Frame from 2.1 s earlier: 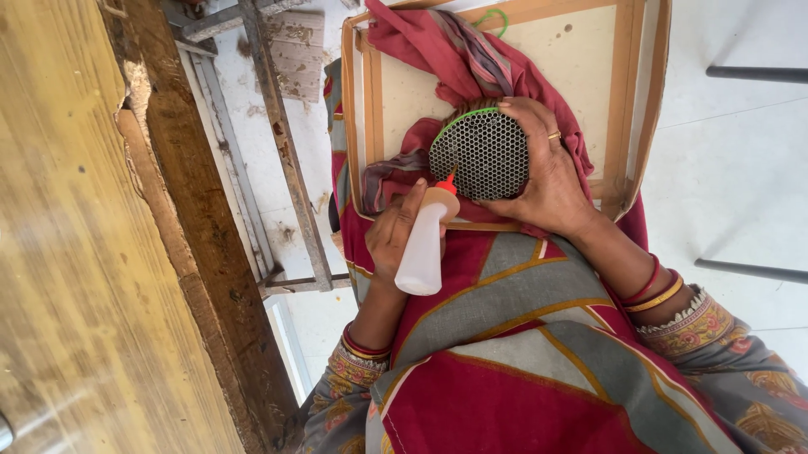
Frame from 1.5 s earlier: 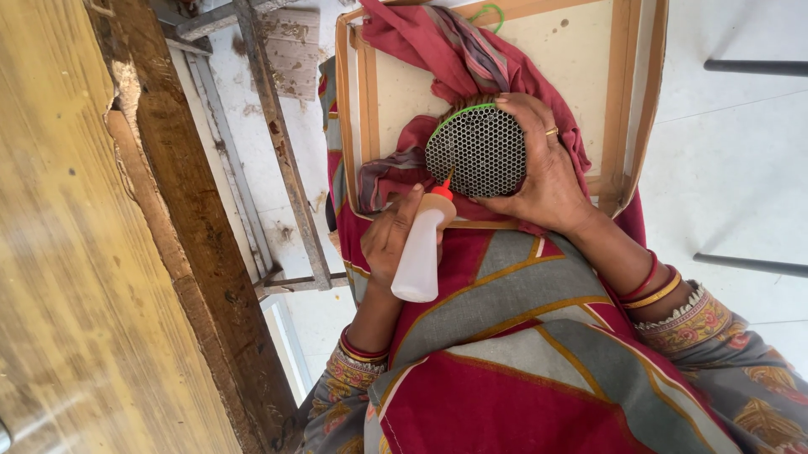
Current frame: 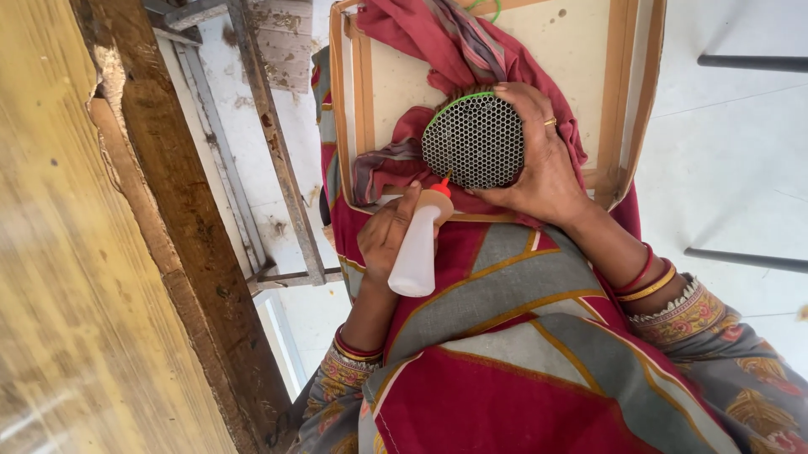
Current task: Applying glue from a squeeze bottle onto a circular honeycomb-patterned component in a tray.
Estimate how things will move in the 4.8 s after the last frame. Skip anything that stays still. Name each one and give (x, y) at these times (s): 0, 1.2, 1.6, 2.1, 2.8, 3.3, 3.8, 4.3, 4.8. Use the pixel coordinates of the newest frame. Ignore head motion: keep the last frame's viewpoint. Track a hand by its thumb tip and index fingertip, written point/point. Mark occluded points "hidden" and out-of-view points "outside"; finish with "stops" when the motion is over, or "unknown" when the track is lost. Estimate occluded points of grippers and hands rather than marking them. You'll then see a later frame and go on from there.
translucent squeeze bottle with red nozzle: (420, 241) (397, 233) (402, 206) (412, 207) (417, 206) (418, 207) stops
left hand: (439, 216)/(411, 184) (422, 218)/(404, 181) (419, 183)/(397, 153) (427, 182)/(400, 156) (428, 181)/(408, 166) (432, 183)/(410, 166) (431, 185)/(410, 172) (428, 184)/(404, 158) (430, 188)/(402, 159)

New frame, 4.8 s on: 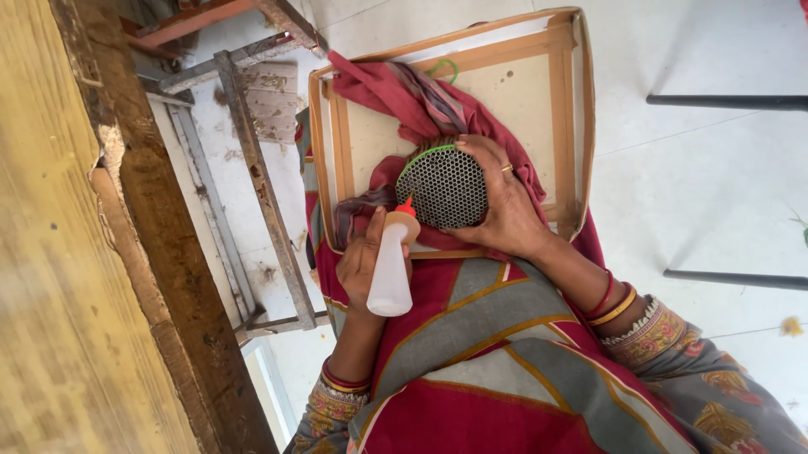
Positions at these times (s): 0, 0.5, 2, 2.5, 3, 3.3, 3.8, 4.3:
translucent squeeze bottle with red nozzle: (394, 261) (394, 264) (398, 280) (390, 279) stops
left hand: (405, 237)/(378, 212) (406, 238)/(380, 212) (408, 256)/(380, 226) (405, 255)/(378, 225) (409, 259)/(380, 228) (407, 255)/(381, 228) (405, 256)/(380, 232) (402, 257)/(383, 236)

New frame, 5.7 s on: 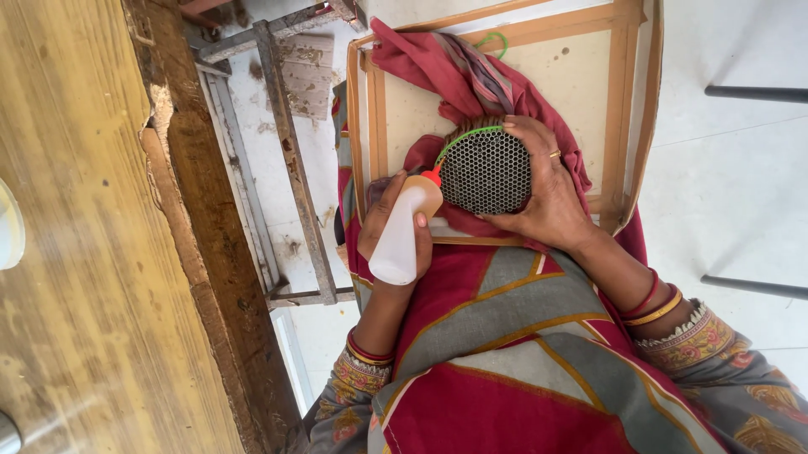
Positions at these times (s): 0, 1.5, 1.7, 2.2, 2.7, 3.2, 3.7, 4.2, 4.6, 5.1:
translucent squeeze bottle with red nozzle: (405, 228) (421, 239) (422, 241) (421, 243) (422, 246) (423, 249) stops
left hand: (421, 210)/(404, 180) (434, 214)/(419, 200) (431, 215)/(415, 197) (434, 219)/(413, 196) (436, 222)/(414, 200) (438, 225)/(414, 198) (437, 227)/(413, 199) (439, 230)/(414, 202) (441, 228)/(421, 208) (442, 230)/(421, 211)

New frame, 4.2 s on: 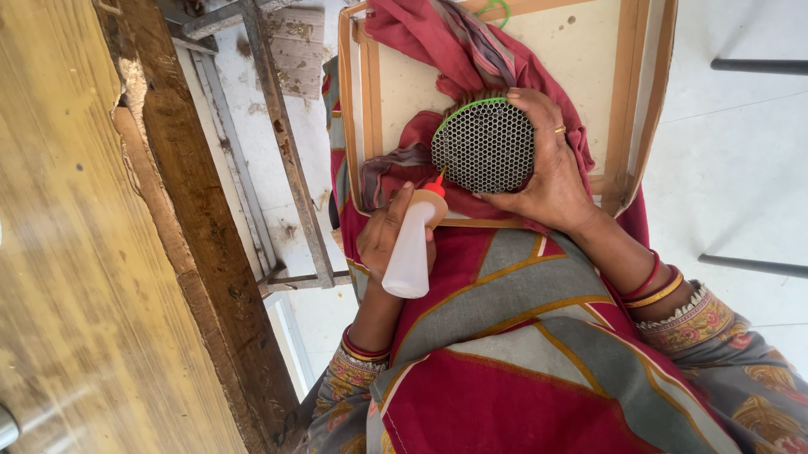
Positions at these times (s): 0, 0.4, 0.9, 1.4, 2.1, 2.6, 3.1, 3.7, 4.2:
left hand: (432, 218)/(406, 188) (434, 216)/(413, 195) (435, 218)/(414, 198) (430, 225)/(409, 197) (430, 201)/(405, 170) (437, 205)/(419, 187) (441, 205)/(423, 184) (439, 211)/(420, 189) (439, 215)/(413, 180)

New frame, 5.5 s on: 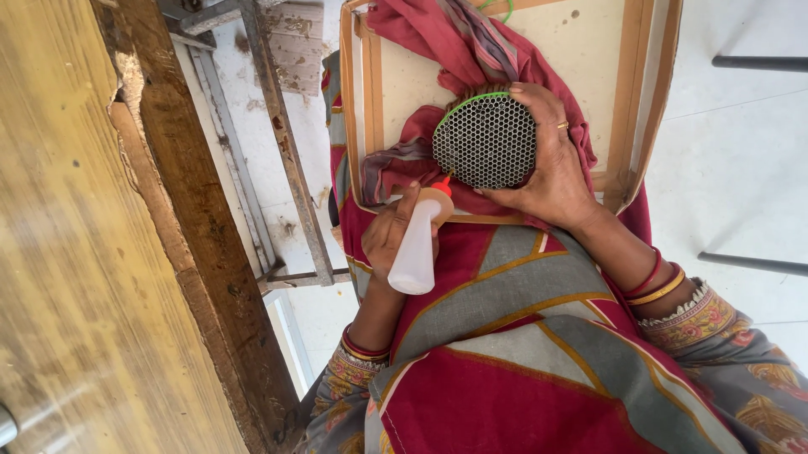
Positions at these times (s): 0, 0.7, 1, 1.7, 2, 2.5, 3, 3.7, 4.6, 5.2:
translucent squeeze bottle with red nozzle: (420, 238) (402, 239) (393, 209) (413, 210) (412, 215) (414, 218) (416, 219) (417, 219) (418, 229) (419, 232)
left hand: (434, 216)/(415, 192) (426, 220)/(410, 188) (407, 192)/(390, 152) (422, 187)/(406, 168) (423, 193)/(404, 170) (424, 192)/(402, 167) (427, 196)/(409, 174) (428, 196)/(404, 172) (432, 206)/(406, 172) (434, 210)/(407, 181)

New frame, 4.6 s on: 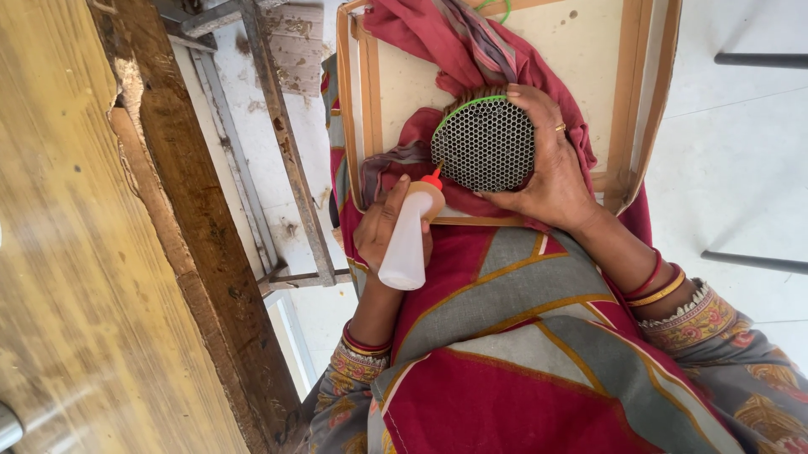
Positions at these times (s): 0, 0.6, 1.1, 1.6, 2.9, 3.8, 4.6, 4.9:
translucent squeeze bottle with red nozzle: (410, 233) (412, 237) (411, 241) (410, 245) (443, 227) (396, 224) (414, 221) (414, 221)
left hand: (425, 211)/(399, 177) (427, 215)/(401, 185) (428, 221)/(401, 188) (429, 224)/(401, 189) (462, 203)/(434, 167) (410, 204)/(385, 168) (423, 197)/(404, 174) (427, 196)/(408, 175)

